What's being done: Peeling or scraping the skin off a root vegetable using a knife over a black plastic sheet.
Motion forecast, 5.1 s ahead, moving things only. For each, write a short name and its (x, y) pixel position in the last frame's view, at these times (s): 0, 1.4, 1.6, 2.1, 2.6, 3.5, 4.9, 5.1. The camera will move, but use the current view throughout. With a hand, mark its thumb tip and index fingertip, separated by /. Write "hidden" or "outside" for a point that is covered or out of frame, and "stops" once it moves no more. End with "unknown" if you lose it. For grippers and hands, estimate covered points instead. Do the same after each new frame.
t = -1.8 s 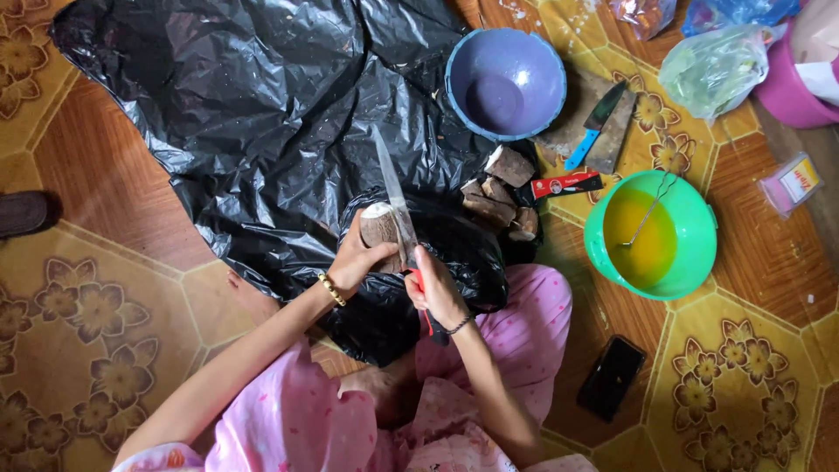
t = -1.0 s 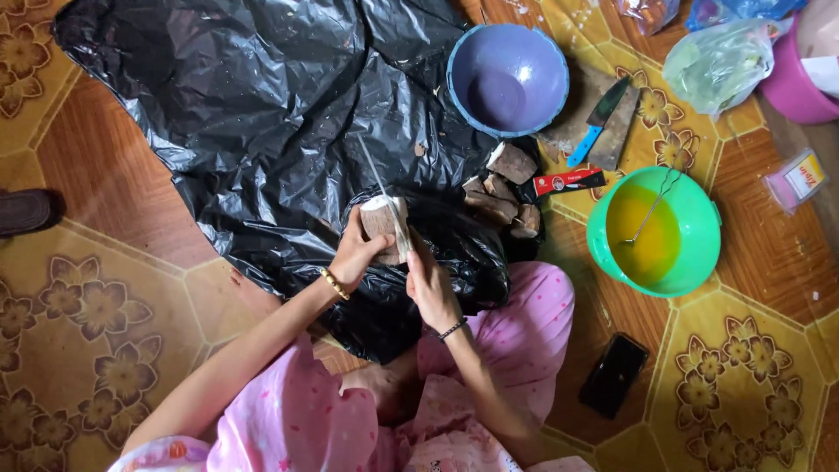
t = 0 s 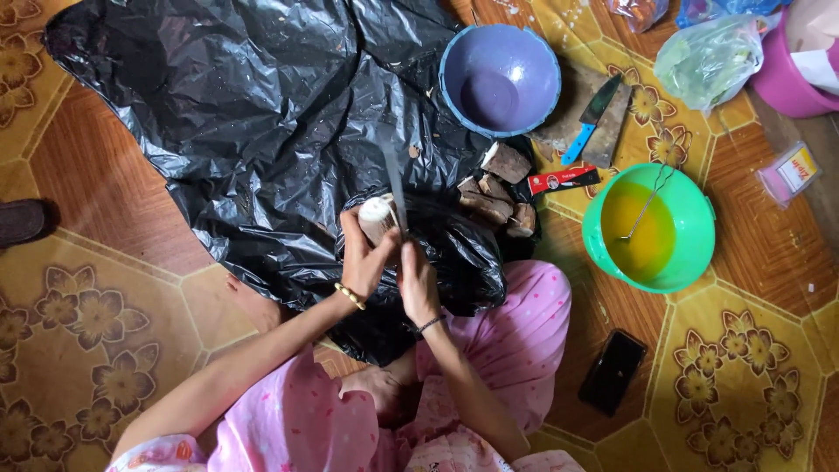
cassava root piece: (378, 223) (379, 223) (385, 212) (378, 205) (375, 227) stops
long knife with red and black handle: (402, 226) (398, 246) (402, 220) (404, 213) (410, 234) (400, 241) (405, 239) (412, 240)
left hand: (402, 231)/(372, 208) (377, 201)/(363, 207) (384, 194)/(359, 192) (383, 195)/(369, 192) (375, 206)/(371, 208) (383, 215)/(372, 210) (365, 209)/(368, 215) (363, 210)/(366, 215)
right hand: (409, 248)/(402, 240) (401, 260)/(388, 259) (409, 247)/(391, 255) (404, 250)/(400, 249) (426, 242)/(414, 290) (407, 260)/(395, 248) (414, 260)/(400, 295) (422, 254)/(403, 301)

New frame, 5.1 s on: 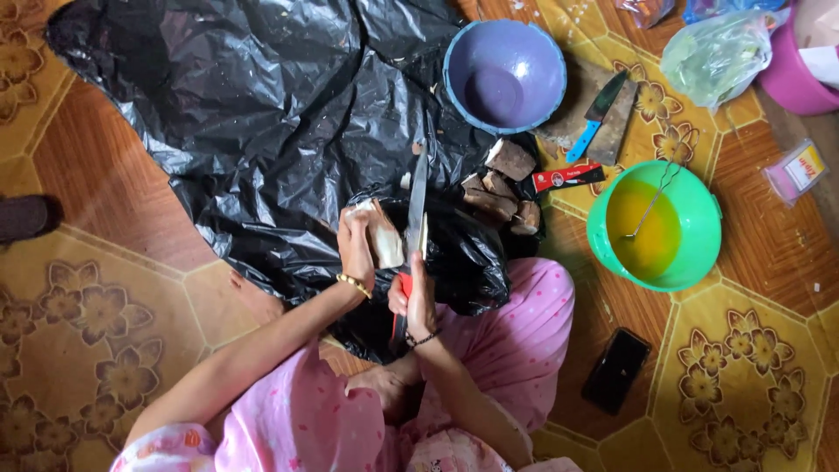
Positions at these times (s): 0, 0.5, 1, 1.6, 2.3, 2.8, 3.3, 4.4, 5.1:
long knife with red and black handle: (413, 240) (414, 244) (403, 241) (405, 233) (403, 225) (409, 230) (411, 228) (404, 232) (404, 224)
left hand: (364, 210)/(367, 215) (356, 202)/(371, 211) (397, 236)/(381, 214) (401, 238)/(381, 217) (400, 233)/(379, 218) (397, 235)/(381, 220) (388, 226)/(389, 225) (384, 217)/(373, 213) (381, 212)/(379, 203)
right hand: (424, 254)/(405, 301) (431, 246)/(422, 298) (413, 266)/(429, 228) (411, 252)/(396, 274) (413, 235)/(405, 273) (419, 235)/(417, 271) (424, 233)/(430, 284) (412, 239)/(403, 274) (411, 241)/(399, 267)

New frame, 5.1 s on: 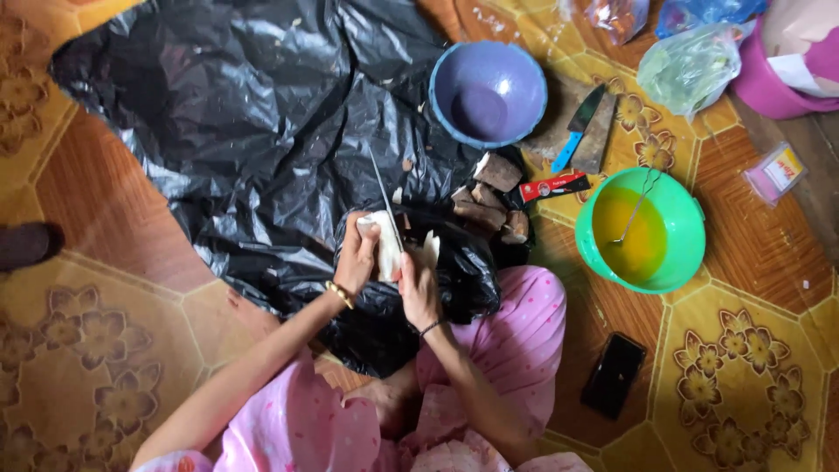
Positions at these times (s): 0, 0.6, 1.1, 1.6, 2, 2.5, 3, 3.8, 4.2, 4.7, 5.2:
cassava root piece: (381, 244) (373, 243) (379, 247) (379, 250) (378, 251) (387, 273) (382, 262) (386, 259) (392, 264) (374, 250) (376, 247)
long knife with red and black handle: (397, 237) (395, 248) (400, 250) (399, 245) (400, 239) (430, 269) (395, 260) (405, 242) (414, 233) (389, 266) (396, 253)
left hand: (375, 226)/(373, 217) (375, 233)/(362, 235) (379, 231)/(365, 222) (372, 225)/(366, 222) (376, 233)/(368, 239) (371, 238)/(383, 244) (384, 253)/(381, 233) (393, 252)/(386, 232) (375, 235)/(392, 238) (348, 229)/(364, 221) (367, 230)/(361, 219)
right hand: (405, 253)/(394, 279) (403, 259)/(389, 277) (404, 251)/(400, 266) (409, 253)/(408, 294) (407, 259)/(396, 292) (441, 266)/(438, 311) (400, 278)/(413, 239) (417, 253)/(416, 291) (426, 249)/(420, 280) (395, 285)/(403, 255) (402, 270)/(397, 252)

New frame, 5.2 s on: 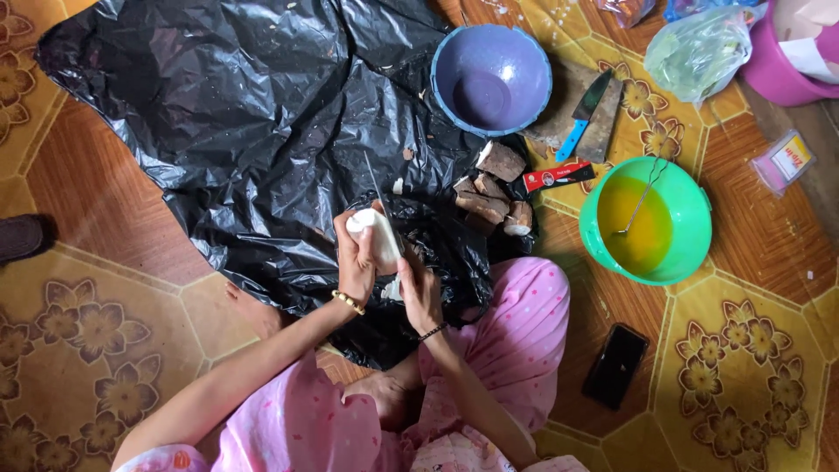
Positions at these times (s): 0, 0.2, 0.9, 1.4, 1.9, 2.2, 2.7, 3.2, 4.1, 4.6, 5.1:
left hand: (365, 223)/(360, 211) (363, 219)/(368, 210) (368, 218)/(366, 209) (358, 207)/(376, 220) (344, 207)/(362, 217) (344, 210)/(361, 218) (345, 211)/(360, 213) (351, 214)/(357, 209) (350, 212)/(367, 208) (350, 195)/(344, 211) (341, 203)/(351, 218)
right hand: (402, 263)/(397, 244) (417, 262)/(395, 265) (410, 255)/(393, 265) (416, 258)/(400, 261) (401, 277)/(406, 250) (407, 266)/(393, 264) (410, 273)/(399, 264) (411, 261)/(397, 285) (418, 253)/(409, 299) (417, 262)/(414, 307) (402, 272)/(388, 270)

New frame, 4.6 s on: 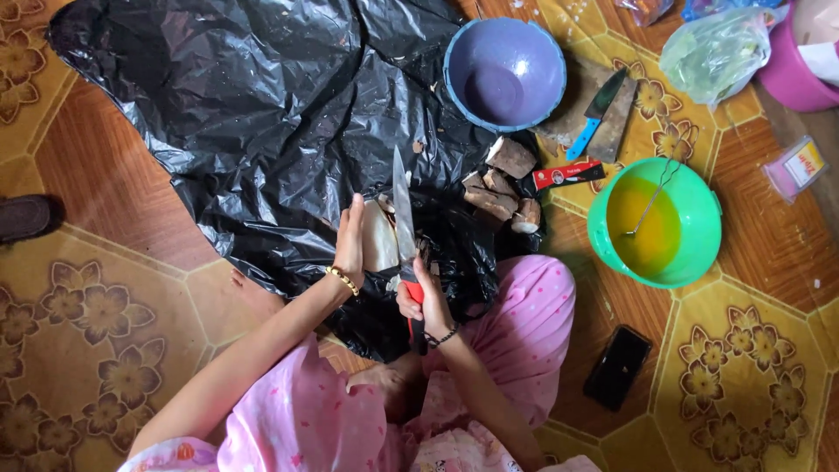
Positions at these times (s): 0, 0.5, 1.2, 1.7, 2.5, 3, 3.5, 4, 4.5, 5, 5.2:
cassava root piece: (378, 236) (377, 233) (382, 241) (388, 239) (392, 244) (374, 243) (387, 252) stops
long knife with red and black handle: (406, 244) (396, 241) (404, 242) (407, 238) (411, 238) (429, 254) (394, 246) (399, 235) (400, 230) (400, 232) (397, 236)
left hand: (357, 187)/(348, 204) (347, 195)/(356, 211) (359, 194)/(369, 217) (366, 196)/(378, 211) (393, 219)/(384, 209) (351, 201)/(388, 220) (379, 217)/(387, 222) stops
right hand: (422, 257)/(417, 302) (407, 266)/(392, 264) (416, 257)/(400, 280) (421, 256)/(406, 273) (422, 252)/(399, 264) (439, 256)/(434, 300) (396, 262)/(404, 229) (407, 252)/(398, 239) (409, 244)/(396, 271) (417, 249)/(413, 287) (409, 258)/(400, 246)

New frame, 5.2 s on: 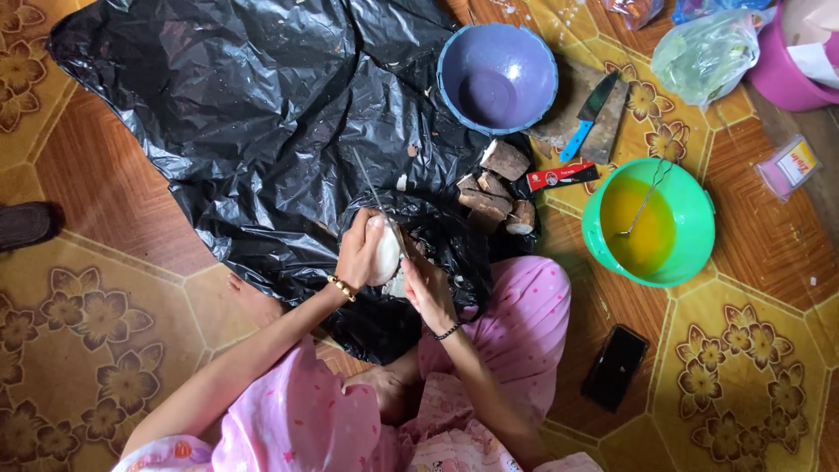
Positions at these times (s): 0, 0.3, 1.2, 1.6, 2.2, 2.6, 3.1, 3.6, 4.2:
cassava root piece: (384, 250) (385, 244) (386, 252) (381, 246) (383, 249) (388, 235) (387, 238) (376, 235) (380, 240)
left hand: (378, 222)/(384, 221) (386, 228)/(385, 220) (370, 205)/(393, 222) (355, 207)/(379, 213) (368, 209)/(381, 222) (374, 207)/(370, 205) (397, 231)/(375, 219) (387, 228)/(367, 219) (387, 230)/(365, 216)
right hand: (407, 260)/(398, 248) (413, 251)/(394, 268) (426, 238)/(419, 286) (410, 266)/(396, 267) (411, 261)/(408, 292) (414, 253)/(402, 274) (413, 262)/(404, 249) (399, 254)/(395, 244) (401, 256)/(395, 246)

